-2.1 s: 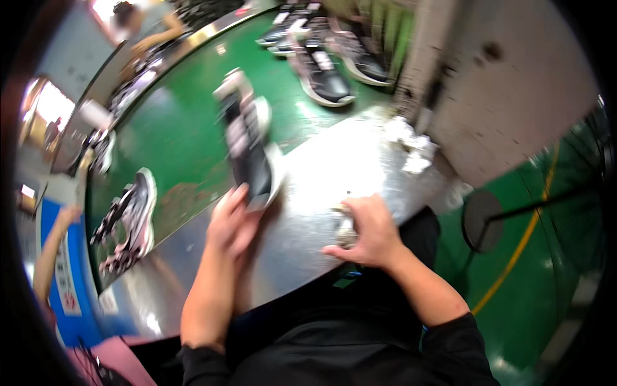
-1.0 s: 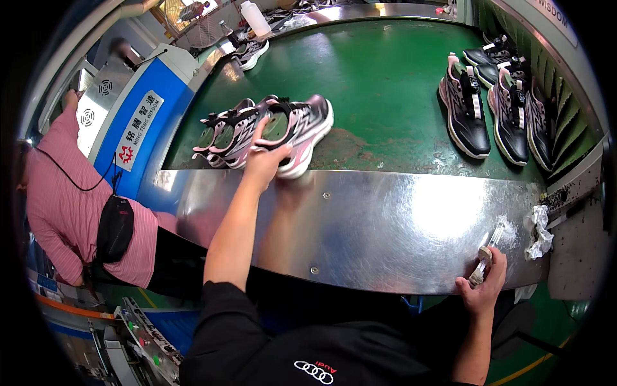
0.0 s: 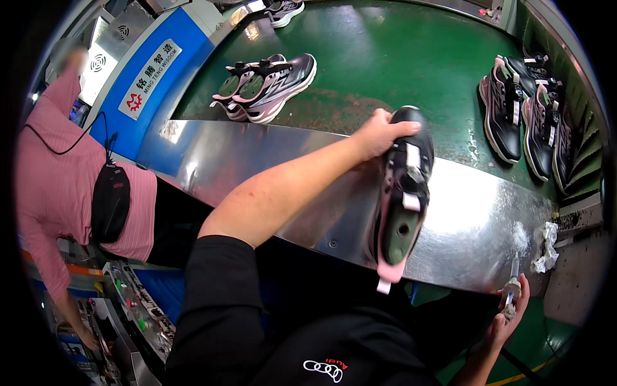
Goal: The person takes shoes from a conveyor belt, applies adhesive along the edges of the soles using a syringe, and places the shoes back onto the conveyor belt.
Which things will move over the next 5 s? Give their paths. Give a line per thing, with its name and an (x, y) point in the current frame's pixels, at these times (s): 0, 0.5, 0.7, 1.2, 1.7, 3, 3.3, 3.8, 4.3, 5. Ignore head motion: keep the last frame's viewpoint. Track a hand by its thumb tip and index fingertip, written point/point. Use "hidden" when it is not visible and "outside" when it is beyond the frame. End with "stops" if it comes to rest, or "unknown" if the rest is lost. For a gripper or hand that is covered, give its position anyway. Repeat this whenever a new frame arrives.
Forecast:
clear adhesive syringe: (513, 282) (536, 258) (529, 273) (518, 270) (511, 261) (489, 258) (480, 262) (467, 281) (455, 305) (450, 313)
black and pink sneaker: (405, 193) (428, 214) (430, 232) (433, 243) (430, 240) (414, 203) (412, 196) (415, 194) (409, 204) (408, 214)
left hand: (420, 128)/(410, 134) (422, 179)/(434, 136) (419, 221)/(439, 154) (418, 248)/(449, 175) (416, 248)/(442, 173) (395, 162)/(417, 131) (380, 144)/(408, 125) (379, 123)/(415, 125) (385, 117)/(410, 120) (389, 117)/(408, 125)
right hand: (502, 308)/(524, 275) (544, 338)/(550, 271) unknown

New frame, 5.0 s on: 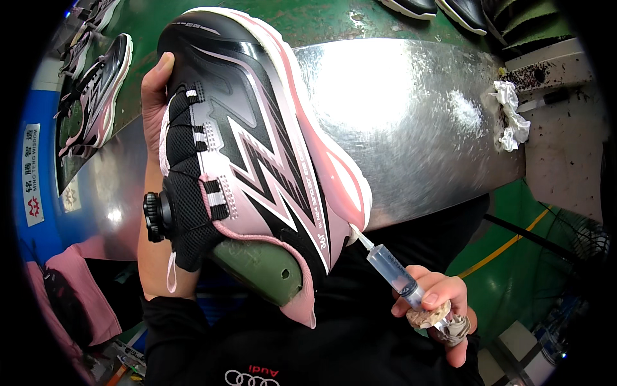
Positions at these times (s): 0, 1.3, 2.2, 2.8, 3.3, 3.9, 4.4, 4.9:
clear adhesive syringe: (400, 280) (374, 259) (351, 271) (350, 283) (355, 330) (439, 364) (463, 346) (448, 335)
black and pink sneaker: (258, 169) (206, 190) (214, 212) (247, 219) (245, 226) (301, 221) (325, 213) (330, 196)
left hand: (162, 54)/(198, 44) (117, 172)/(139, 158) (146, 265)/(155, 233) (213, 323)/(214, 267) (245, 328)/(274, 274) (334, 315)/(367, 278) (385, 287)/(405, 254) (395, 279)/(416, 249)
right hand: (459, 363)/(429, 302) (401, 358)/(388, 281) (372, 369)/(363, 298) (365, 384)/(356, 315) outside/(369, 357) outside outside outside/(425, 373)

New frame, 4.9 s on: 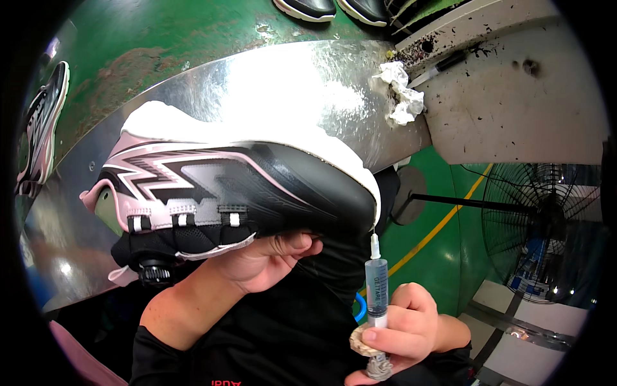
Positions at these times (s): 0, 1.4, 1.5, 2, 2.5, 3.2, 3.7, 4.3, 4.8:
clear adhesive syringe: (377, 294) (344, 291) (398, 306) (338, 137) (349, 138) (340, 130) (364, 139) (371, 172) outside
black and pink sneaker: (231, 188) (216, 163) (217, 168) (175, 181) outside stops
black and pink sneaker: (43, 128) (43, 128) (43, 128) (43, 128) (43, 128) (50, 114) (110, 162) (95, 160) (89, 234)
left hand: (295, 244)/(306, 214) (288, 228)/(311, 199) (293, 241)/(311, 210) (164, 301)/(176, 223) (111, 115)/(109, 117) (51, 134)/(36, 110) (91, 223)/(79, 162) (55, 84)/(72, 57) (67, 257)/(51, 133)
right hand: (351, 378)/(362, 333) (320, 341)/(329, 327) (334, 362)/(380, 352) (302, 183)/(338, 127) (309, 185)/(349, 126) (300, 178)/(340, 123) (356, 191)/(370, 131) (404, 279)/(380, 160) unknown

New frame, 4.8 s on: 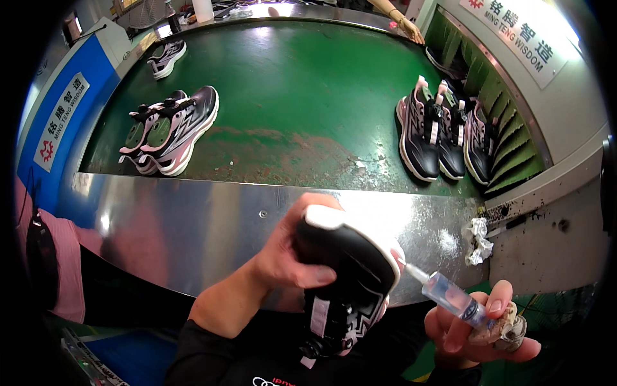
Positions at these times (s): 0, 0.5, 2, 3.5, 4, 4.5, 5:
clear adhesive syringe: (461, 304) (435, 305) (407, 292) (388, 337) (386, 329) (380, 322) (368, 320)
black and pink sneaker: (347, 275) (350, 286) (324, 251) (329, 263) (302, 269) (275, 271) (268, 276)
left hand: (332, 282)/(339, 205) (336, 303)/(348, 234) (292, 217)/(315, 178) (286, 182)/(310, 182) (250, 181)/(270, 189) (202, 218)/(224, 219) (203, 274)/(210, 250)
right hand: (532, 349)/(495, 305) (525, 352)/(479, 310) (471, 351)/(428, 299) outside/(406, 348) outside/(401, 341) (402, 385)/(390, 334) outside/(378, 334)

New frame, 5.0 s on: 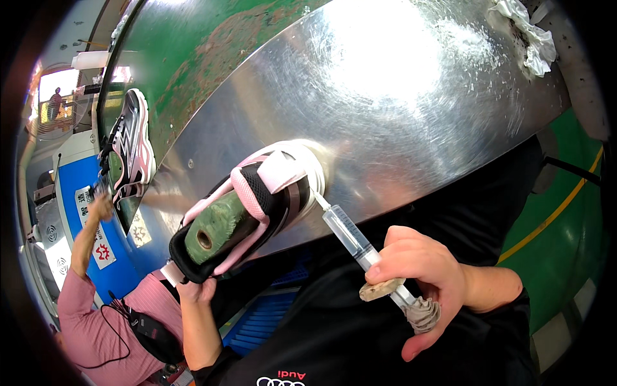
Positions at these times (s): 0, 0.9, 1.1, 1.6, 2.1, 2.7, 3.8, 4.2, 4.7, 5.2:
clear adhesive syringe: (359, 246) (371, 277) (373, 300) (442, 352) (492, 351) (485, 320) (474, 308) (514, 184) (483, 168) (398, 188)
black and pink sneaker: (249, 212) (287, 209) (284, 210) (303, 206) (343, 195) (353, 172) (333, 155) (261, 210) (243, 219) (237, 220)
left hand: (190, 249)/(195, 219) (292, 314)/(299, 256) (296, 313)/(316, 258) (350, 311)/(374, 246) (395, 291)/(420, 202) (423, 259)/(436, 232) (426, 246)/(450, 199) (267, 318)/(287, 265) (252, 322)/(152, 237) (231, 274)/(165, 222)
right hand: (400, 360)/(370, 279) outside/(372, 314) outside/(382, 333) outside outside (422, 374)/(451, 360) (423, 356)/(444, 346) (463, 281)/(514, 204) (447, 270)/(483, 180) (382, 325)/(393, 222)

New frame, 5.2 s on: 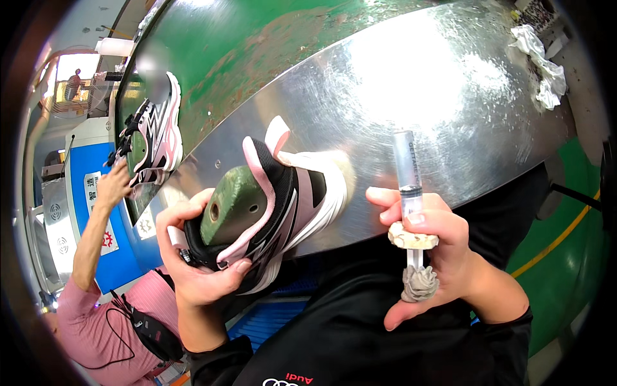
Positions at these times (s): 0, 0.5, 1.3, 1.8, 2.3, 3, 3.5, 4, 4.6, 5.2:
clear adhesive syringe: (411, 198) (370, 179) (373, 186) (357, 190) (350, 180) (487, 165) (523, 135) (511, 172) (396, 236) (374, 231)
black and pink sneaker: (262, 212) (247, 205) (249, 210) (246, 211) (245, 213) (266, 217) (271, 215) (270, 217) (283, 238) (283, 249)
left hand: (249, 262)/(192, 206) (237, 256)/(187, 192) (250, 276)/(192, 213) (246, 271)/(191, 216) (245, 273)/(189, 221) (263, 308)/(183, 245) (221, 283)/(229, 254) (221, 274)/(223, 249) (219, 274)/(222, 251) (224, 269)/(229, 264)
right hand: (383, 322)/(405, 224) (352, 315)/(359, 201) (349, 320)/(359, 217) (335, 316)/(337, 222) (339, 312)/(343, 195) (464, 302)/(497, 161) (510, 250)/(524, 130) (510, 287)/(522, 168) (501, 343)/(435, 249) (472, 342)/(405, 244)

